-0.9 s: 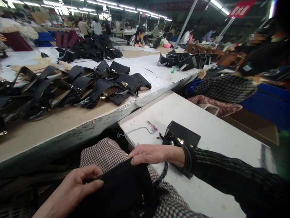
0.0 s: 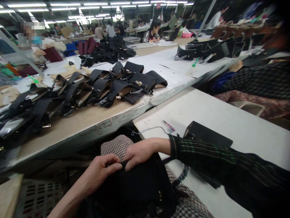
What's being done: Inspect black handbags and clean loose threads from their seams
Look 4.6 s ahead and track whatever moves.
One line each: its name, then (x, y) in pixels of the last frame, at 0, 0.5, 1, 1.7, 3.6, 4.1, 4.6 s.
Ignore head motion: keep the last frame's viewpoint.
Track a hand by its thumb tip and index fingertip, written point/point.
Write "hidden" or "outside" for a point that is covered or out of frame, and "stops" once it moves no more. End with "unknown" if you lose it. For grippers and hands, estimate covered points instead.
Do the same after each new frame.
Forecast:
black handbag with gold clasp: (136, 187) (132, 186) (130, 186) (131, 188) hidden hidden (110, 200)
left hand: (123, 166)/(121, 170) (111, 172)/(115, 170) (108, 174)/(109, 175) (107, 169)/(109, 178) (71, 167)/(78, 160) unknown
right hand: (127, 172)/(132, 169) (122, 168)/(113, 166) (115, 172)/(120, 170) (112, 169)/(114, 171) unknown

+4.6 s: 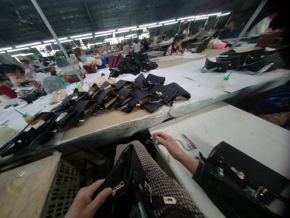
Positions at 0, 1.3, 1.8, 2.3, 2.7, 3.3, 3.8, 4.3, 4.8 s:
black handbag with gold clasp: (127, 188) (116, 190) (117, 190) (120, 192) (119, 195) (118, 199) (126, 191) (112, 193) (129, 188)
right hand: (155, 137)/(152, 136) (118, 162)/(122, 160) (120, 162)/(118, 161) (121, 163)/(119, 163) (121, 165)/(119, 165) (118, 167)/(117, 167) (119, 164)/(116, 160) (112, 205)/(121, 189) (149, 173)/(137, 157)

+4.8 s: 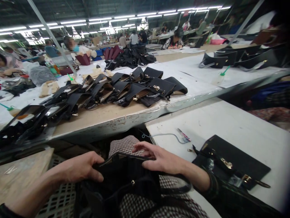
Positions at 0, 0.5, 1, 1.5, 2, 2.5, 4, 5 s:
black handbag with gold clasp: (125, 182) (130, 177) (135, 173) (133, 173) (132, 177) (131, 176) (133, 177) (139, 170)
left hand: (102, 182)/(105, 182) (117, 167)/(117, 162) (119, 175)/(117, 173) (119, 172)/(117, 172) (117, 176)/(114, 175) (121, 160)/(114, 165) (123, 158)/(115, 162) (128, 151)/(124, 150)
right hand: (145, 167)/(133, 151) (144, 164)/(137, 159) (146, 158)/(141, 151) (144, 156)/(137, 155) (141, 161)/(138, 160) (139, 158)/(142, 159) (136, 156)/(142, 159) (136, 151)/(139, 154)

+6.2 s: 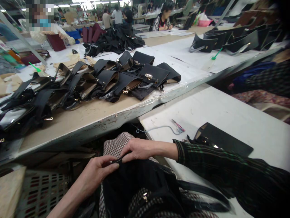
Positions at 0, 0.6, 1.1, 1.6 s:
black handbag with gold clasp: (143, 188) (143, 192) (141, 192) (145, 202)
left hand: (119, 165)/(120, 164) (119, 163)/(116, 174) (114, 169)/(113, 179) (113, 177)/(117, 185)
right hand: (124, 162)/(120, 162) (123, 163)/(121, 164) (128, 163)/(130, 168) (133, 165)/(134, 171)

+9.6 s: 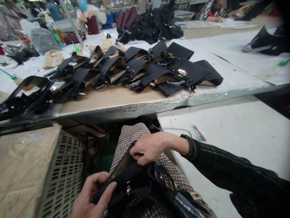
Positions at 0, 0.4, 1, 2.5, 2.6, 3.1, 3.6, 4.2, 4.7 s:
black handbag with gold clasp: (136, 183) (136, 180) (136, 180) (135, 178) (135, 178) (134, 180) (134, 180) (131, 188) (153, 186)
right hand: (140, 164)/(142, 162) (136, 148)/(140, 147) (134, 147)/(137, 147) (134, 147)/(136, 147) (134, 147)/(135, 147) (134, 147)/(135, 148) (132, 148)/(131, 143) outside/(139, 162) (192, 180)/(167, 149)

